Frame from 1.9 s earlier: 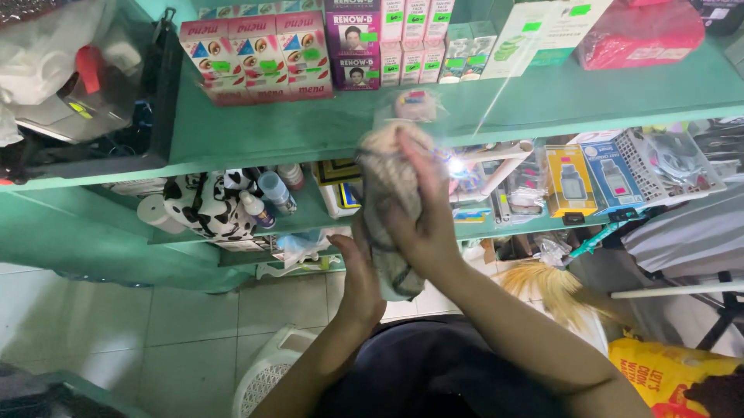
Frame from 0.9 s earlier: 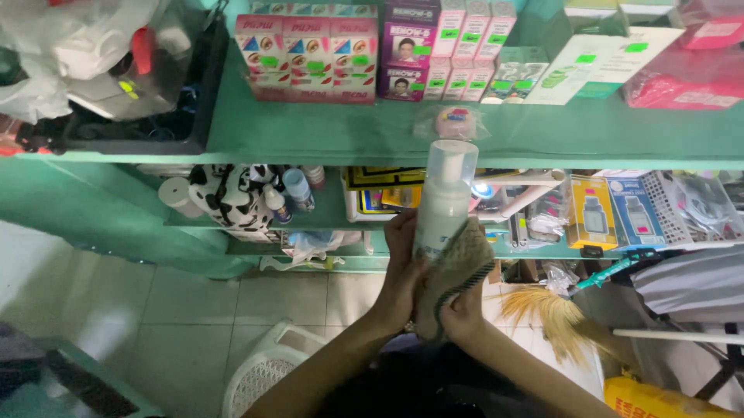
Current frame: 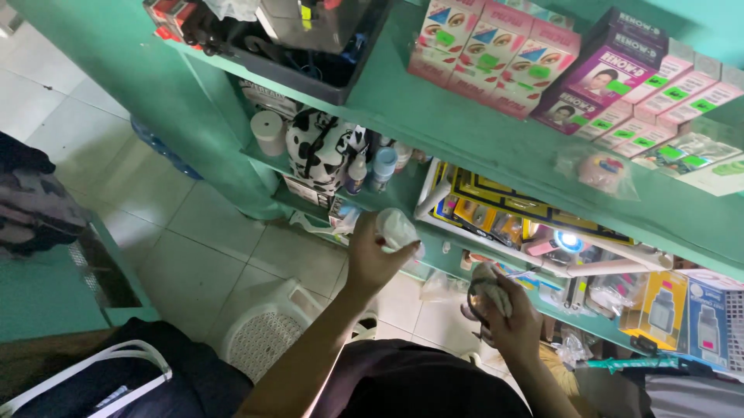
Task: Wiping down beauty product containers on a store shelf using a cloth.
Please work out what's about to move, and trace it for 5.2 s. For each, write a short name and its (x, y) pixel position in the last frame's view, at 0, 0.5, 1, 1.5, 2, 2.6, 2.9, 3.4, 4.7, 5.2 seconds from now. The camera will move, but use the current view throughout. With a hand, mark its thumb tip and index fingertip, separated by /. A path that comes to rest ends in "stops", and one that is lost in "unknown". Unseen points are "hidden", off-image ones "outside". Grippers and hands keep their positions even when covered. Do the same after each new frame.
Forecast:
beige cloth with dark trim: (488, 296) (486, 317) (467, 304) (467, 313) (482, 324) (475, 317) (477, 318) stops
white foam pump bottle: (395, 230) (420, 174) (420, 148) (438, 154) (423, 168) (429, 174) (429, 174) hidden hidden hidden
light blue capped bottle: (381, 168) (381, 168) (381, 168) (381, 168) (386, 175) (392, 183) (410, 184) (422, 177) (435, 178) (435, 178)
small purple and white spray bottle: (356, 173) (356, 173) (356, 173) (356, 173) (356, 173) (356, 173) (356, 173) (356, 173) (362, 181) (412, 202)
left hand: (417, 245)/(398, 216) (435, 186)/(410, 151) (427, 168)/(420, 144) (430, 155)/(439, 136) (443, 142)/(446, 116) (407, 136)/(407, 118) (414, 158)/(429, 133) (416, 170)/(434, 129) (360, 171)/(365, 165) (415, 185)/(423, 181)
right hand: (489, 301)/(499, 273) (477, 325)/(487, 298) (462, 317)/(464, 287) (461, 325)/(465, 296) (476, 336)/(482, 305) (469, 334)/(477, 301) (471, 336)/(480, 302) stops

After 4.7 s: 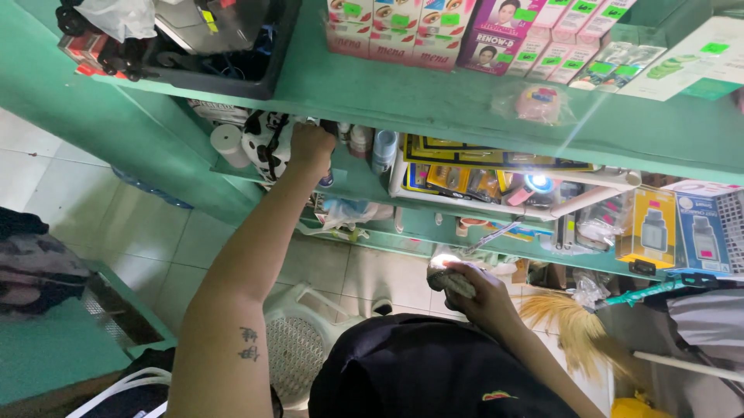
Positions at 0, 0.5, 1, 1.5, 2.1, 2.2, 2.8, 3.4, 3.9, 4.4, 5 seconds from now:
beige cloth with dark trim: (450, 281) (453, 282) (454, 279) (466, 270) (469, 279) (464, 279) (432, 258) (514, 236) (481, 243) (484, 257) (507, 306)
powder bottle with pink patterned label: (359, 142) hidden hidden hidden hidden hidden (349, 191) (447, 230) (474, 245) (477, 246) (475, 255)
small purple and white spray bottle: (322, 168) (374, 178) (371, 172) stops
left hand: (318, 159)/(322, 151) (372, 160)/(379, 155) (378, 161)/(375, 135) (360, 138)/(361, 124) (364, 139)/(367, 129) (358, 138)/(360, 118) (367, 200)/(337, 172) (451, 258)/(436, 209) (484, 292)/(474, 231) (484, 283)/(482, 231) (485, 272)/(475, 225)
right hand: (448, 297)/(448, 264) (451, 299)/(453, 264) (451, 294)/(453, 264) (493, 264)/(480, 263) (518, 262)/(478, 264) (518, 262)/(479, 259) (493, 238)/(465, 236) (554, 220)/(528, 192) (502, 240)/(511, 209) (509, 244)/(507, 211) (478, 302)/(522, 266)

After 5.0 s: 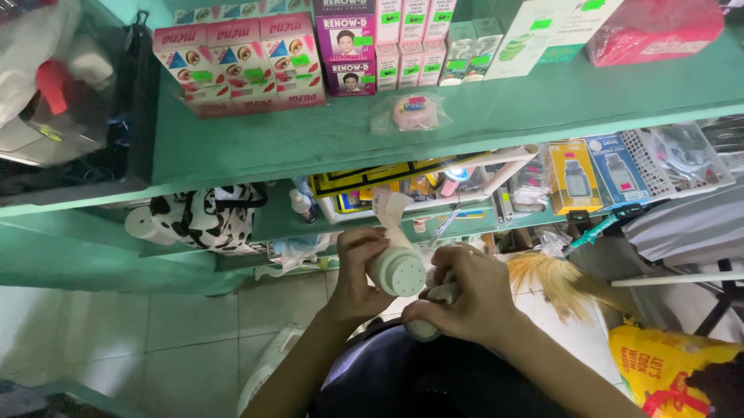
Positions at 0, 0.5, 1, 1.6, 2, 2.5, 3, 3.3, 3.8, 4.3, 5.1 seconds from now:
beige cloth with dark trim: (432, 308) (444, 287) (420, 303) (399, 263) (405, 268) (451, 271) (432, 242) (422, 237) (437, 254) (435, 240) (435, 251)
powder bottle with pink patterned label: (396, 267) (403, 285) (394, 261) (395, 257) (403, 251) (421, 268) (420, 259) (415, 252) (417, 263) (413, 251) (416, 266)
left hand: (414, 278)/(383, 242) (408, 304)/(404, 258) (414, 272)/(380, 242) (416, 237)/(420, 218) (424, 265)/(389, 227) (437, 290)/(407, 243) (435, 286)/(410, 239) (430, 279)/(404, 234) (434, 297)/(407, 237) (424, 277)/(405, 239) (405, 279)/(397, 236)
right hand: (406, 313)/(437, 266) (407, 320)/(426, 282) (397, 286)/(420, 250) (395, 263)/(429, 223) (422, 279)/(430, 229) (464, 249)/(449, 239) (447, 246)/(434, 223) (442, 278)/(436, 222) (445, 275)/(431, 230) (446, 275)/(442, 217) (445, 247)/(420, 214)

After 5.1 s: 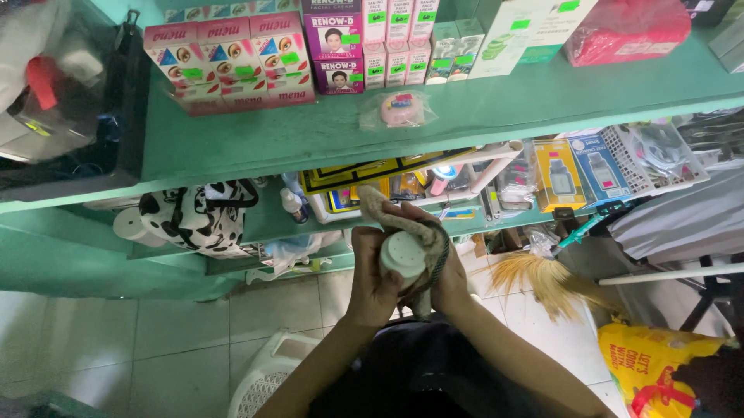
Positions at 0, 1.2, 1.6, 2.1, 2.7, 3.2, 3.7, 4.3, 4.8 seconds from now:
beige cloth with dark trim: (421, 242) (413, 255) (421, 258) (416, 268) (438, 243) (455, 258) (434, 287) (452, 273) (453, 260)
powder bottle with pink patterned label: (402, 258) (393, 258) (394, 253) (394, 258) (386, 259) (380, 250) (399, 251) (411, 263) (395, 249)
left hand: (392, 269)/(384, 229) (387, 275)/(374, 242) (377, 262)/(377, 234) (369, 256)/(369, 238) (374, 265)/(367, 239) (371, 254)/(358, 228) (408, 263)/(385, 225) (418, 285)/(398, 237) (386, 258)/(369, 218)
right hand: (429, 236)/(405, 206) (420, 270)/(404, 214) (430, 238)/(409, 210) (428, 257)/(405, 223) (455, 225)/(424, 211) (430, 255)/(426, 231) (428, 278)/(410, 271) (406, 283)/(412, 246) (421, 271)/(426, 244)

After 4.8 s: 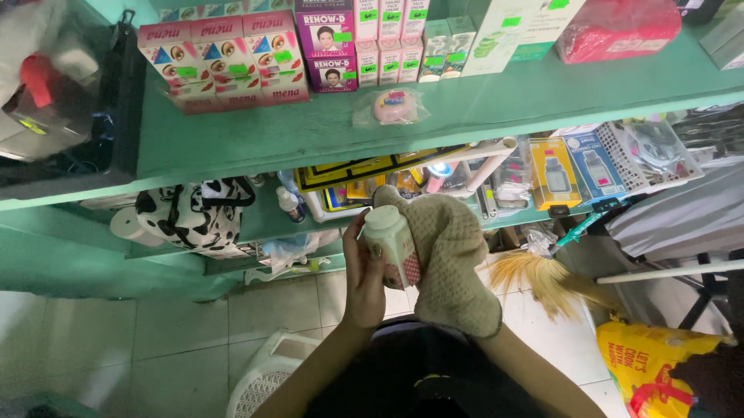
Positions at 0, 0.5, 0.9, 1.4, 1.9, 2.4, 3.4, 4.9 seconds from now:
beige cloth with dark trim: (451, 258) (443, 265) (438, 272) (445, 274) (441, 250) (416, 252) (398, 254) (406, 284)
powder bottle with pink patterned label: (392, 245) (390, 239) (384, 237) (400, 249) (403, 254) (383, 246) (373, 236) (366, 254)
left hand: (382, 253)/(366, 214) (392, 256)/(368, 212) (392, 250)/(358, 207) (406, 274)/(378, 222) (409, 277)/(389, 227) (381, 257)/(372, 213) (356, 252)/(357, 219) (365, 265)/(356, 237)
right hand: (419, 268)/(424, 241) (427, 273)/(428, 255) (418, 285)/(420, 262) (414, 286)/(413, 266) (395, 283)/(392, 241) (377, 286)/(380, 231) (395, 239)/(386, 217) (382, 281)/(382, 261)

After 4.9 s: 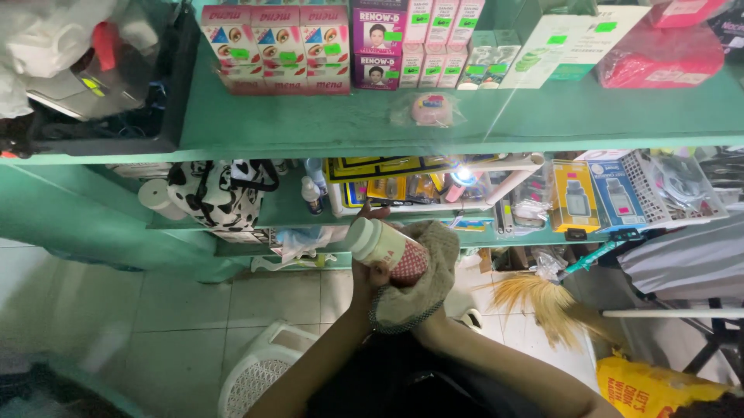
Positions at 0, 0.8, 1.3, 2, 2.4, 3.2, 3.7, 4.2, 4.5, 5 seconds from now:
beige cloth with dark trim: (421, 284) (435, 261) (427, 260) (442, 263) (429, 264) (353, 280) (281, 217) (284, 215) (291, 218) (291, 222)
powder bottle with pink patterned label: (387, 250) (388, 250) (386, 248) (403, 279) (395, 301) (311, 297) (290, 313) (282, 314) stops
left hand: (386, 260)/(379, 232) (411, 268)/(371, 227) (408, 266)/(369, 226) (401, 306)/(406, 246) (385, 301)/(410, 284) (321, 296)/(322, 279) (294, 308)/(287, 292) (285, 308)/(281, 293) (282, 311)/(281, 299) (284, 315)/(278, 302)
right hand: (398, 279)/(400, 259) (412, 274)/(423, 241) (390, 276)/(395, 246) (391, 304)/(386, 249) (401, 253)/(385, 246) (352, 272)/(351, 268) (288, 202)/(290, 198) (281, 207)/(283, 200) (279, 195)/(278, 185) (287, 217)/(288, 195)

